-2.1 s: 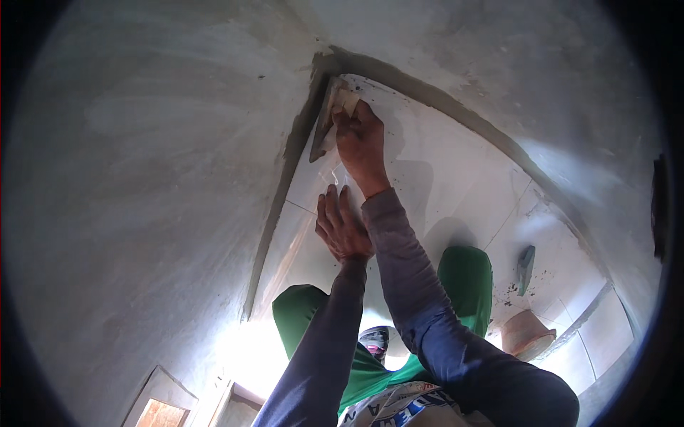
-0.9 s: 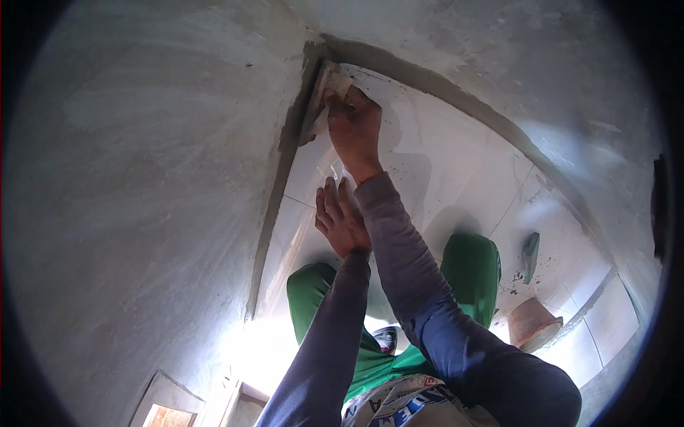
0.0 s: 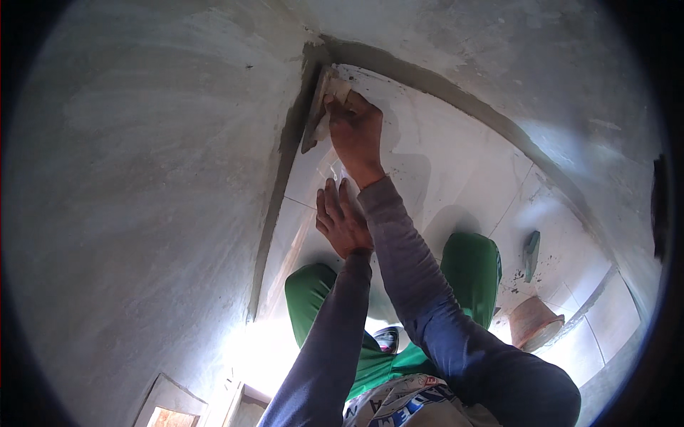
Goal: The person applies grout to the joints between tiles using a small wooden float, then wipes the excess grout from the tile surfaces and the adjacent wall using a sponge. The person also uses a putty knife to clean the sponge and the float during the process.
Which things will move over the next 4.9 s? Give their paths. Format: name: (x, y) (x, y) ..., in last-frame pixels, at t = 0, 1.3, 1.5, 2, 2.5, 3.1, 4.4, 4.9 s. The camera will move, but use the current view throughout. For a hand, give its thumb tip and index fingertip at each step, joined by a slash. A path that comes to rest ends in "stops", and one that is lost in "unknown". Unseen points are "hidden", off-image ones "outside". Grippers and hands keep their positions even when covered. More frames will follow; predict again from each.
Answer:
wooden float: (322, 105) (318, 80) (302, 89) (318, 89) (303, 89) (322, 88) (404, 235) (375, 163)
left hand: (363, 201)/(342, 179) (362, 201)/(344, 180) (360, 201)/(339, 181) (362, 202)/(342, 181) (361, 202)/(340, 184) (364, 203)/(342, 180) (380, 235)/(393, 214) (356, 164)/(358, 148)
right hand: (331, 100)/(328, 97) (326, 87)/(321, 84) (316, 85)/(315, 76) (329, 87)/(324, 84) (315, 83)/(311, 79) (329, 86)/(325, 82) (420, 230)/(395, 229) (461, 183)/(468, 166)

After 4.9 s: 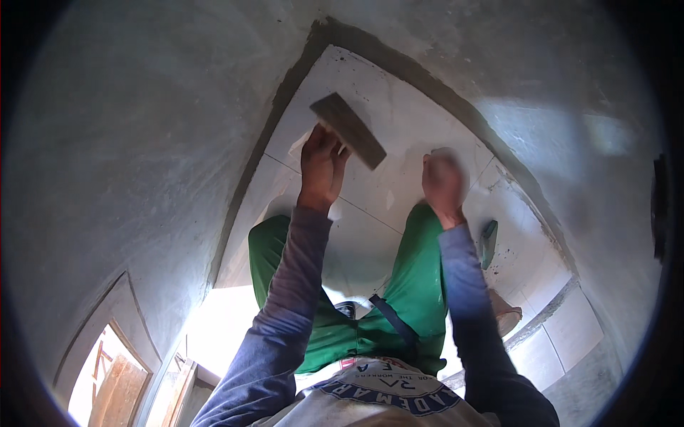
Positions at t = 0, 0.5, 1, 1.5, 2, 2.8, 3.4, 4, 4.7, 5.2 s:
wooden float: (348, 130) (352, 80) (357, 58) (357, 77) (367, 66) (364, 73) (362, 75) (401, 92) (444, 119) (426, 114)
left hand: (333, 129)/(336, 117) (340, 76)/(339, 82) (342, 57)/(344, 61) (343, 74)/(345, 80) (355, 66)/(359, 68) (350, 66)/(352, 74) (348, 69)/(351, 71) (392, 92)/(392, 92) (429, 113)/(426, 111) (409, 109)/(406, 103)
right hand: (424, 164)/(431, 150) (420, 162)/(428, 133) (419, 163)/(426, 133) (419, 163)/(427, 133) (420, 163)/(427, 133) (420, 163)/(427, 132) (420, 162)/(428, 132) (422, 162)/(428, 132) (451, 195)/(463, 175) (450, 195)/(462, 176)

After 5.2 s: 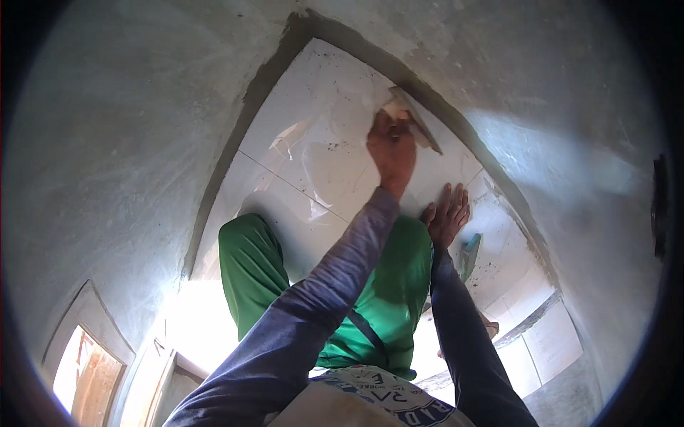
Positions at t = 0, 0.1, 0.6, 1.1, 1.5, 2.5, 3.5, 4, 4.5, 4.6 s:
wooden float: (415, 117) (377, 99) (335, 57) (341, 59) (344, 64) (394, 92) (340, 52) (338, 65) (340, 53) (342, 56)
left hand: (397, 110)/(395, 104) (365, 99)/(366, 91) (323, 54)/(326, 60) (329, 57)/(330, 61) (331, 59)/(331, 66) (383, 90)/(382, 91) (326, 51)/(330, 59) (324, 65)/(328, 66) (324, 54)/(333, 60) (323, 54)/(331, 59)

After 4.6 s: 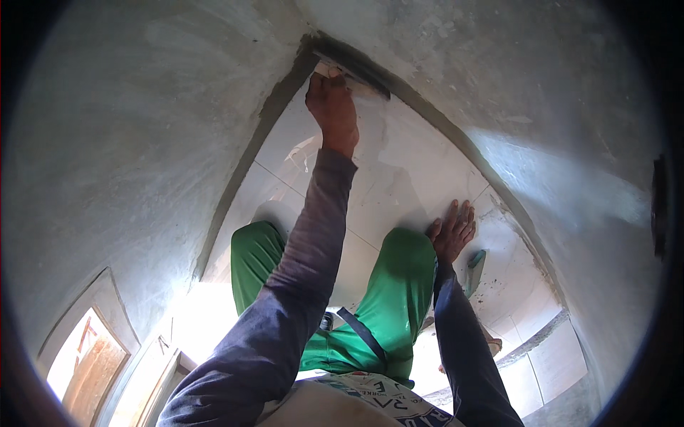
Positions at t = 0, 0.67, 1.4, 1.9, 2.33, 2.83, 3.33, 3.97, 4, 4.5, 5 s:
wooden float: (351, 75) (348, 75) (332, 49) (350, 76) (403, 109) (382, 88) (411, 112) (457, 156) (443, 142) (420, 121) (396, 101)
left hand: (333, 73)/(341, 78) (338, 73)/(340, 76) (330, 58)/(335, 63) (333, 72)/(338, 80) (389, 105)/(387, 110) (366, 85)/(366, 95) (393, 110)/(392, 115) (446, 157)/(444, 151) (433, 145)/(432, 142) (475, 187)/(469, 182) (383, 98)/(384, 112)

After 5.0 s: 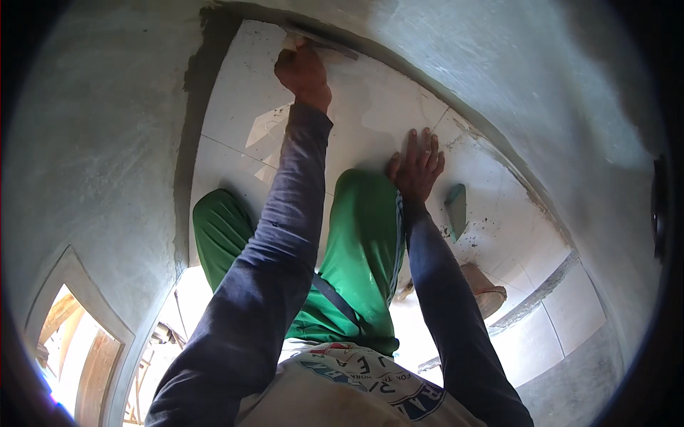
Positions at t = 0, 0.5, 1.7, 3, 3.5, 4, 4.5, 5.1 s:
wooden float: (318, 43) (422, 155) (180, 264) (258, 152) (210, 210) (289, 144) (366, 158) (401, 168)
green sponge: (455, 210) (455, 210) (455, 210) (487, 223) (499, 225) (520, 227) (406, 215) (465, 274)
small orange grout bucket: (484, 292) (484, 292) (474, 317) (480, 317) stops
left hand: (304, 44)/(309, 57) (413, 147)/(418, 145) (174, 280)/(177, 256) (217, 167)/(229, 147) (191, 220)/(207, 204) (259, 150)/(279, 127) (351, 151)/(363, 136) (394, 158)/(401, 146)
right hand: (395, 155)/(410, 130) (395, 151)/(411, 131) (441, 255)/(472, 260) (476, 217)/(482, 219) (496, 230)/(504, 233) (512, 222)/(517, 227) (394, 211)/(402, 206) (455, 274)/(461, 277)

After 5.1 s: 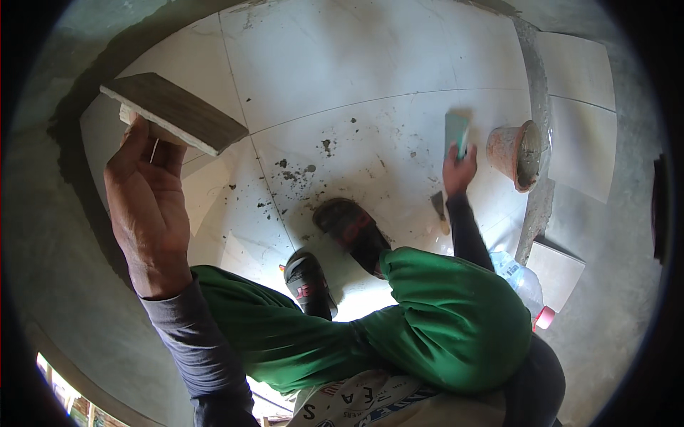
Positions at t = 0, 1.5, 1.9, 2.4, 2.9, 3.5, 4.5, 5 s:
wooden float: (174, 113) (113, 141) (123, 109) (129, 80) (101, 169) (190, 323) (329, 88) (349, 74)
green sponge: (457, 132) (290, 133) (285, 168) (326, 86) (367, 25) (309, 29) (399, 39) (357, 32)
left hand: (135, 119)/(150, 100) (84, 161)/(92, 146) (115, 112)/(140, 101) (108, 98)/(123, 84) (77, 190)/(85, 172) (189, 336)/(176, 323) (320, 81)/(312, 84) (341, 42)/(338, 27)
right hand: (452, 146)/(461, 143) (316, 147)/(314, 130) (297, 171)/(290, 160) (350, 101)/(353, 85) (361, 30)/(360, 21) (314, 21)/(306, 22) (406, 26)/(385, 25) (359, 5)/(334, 37)

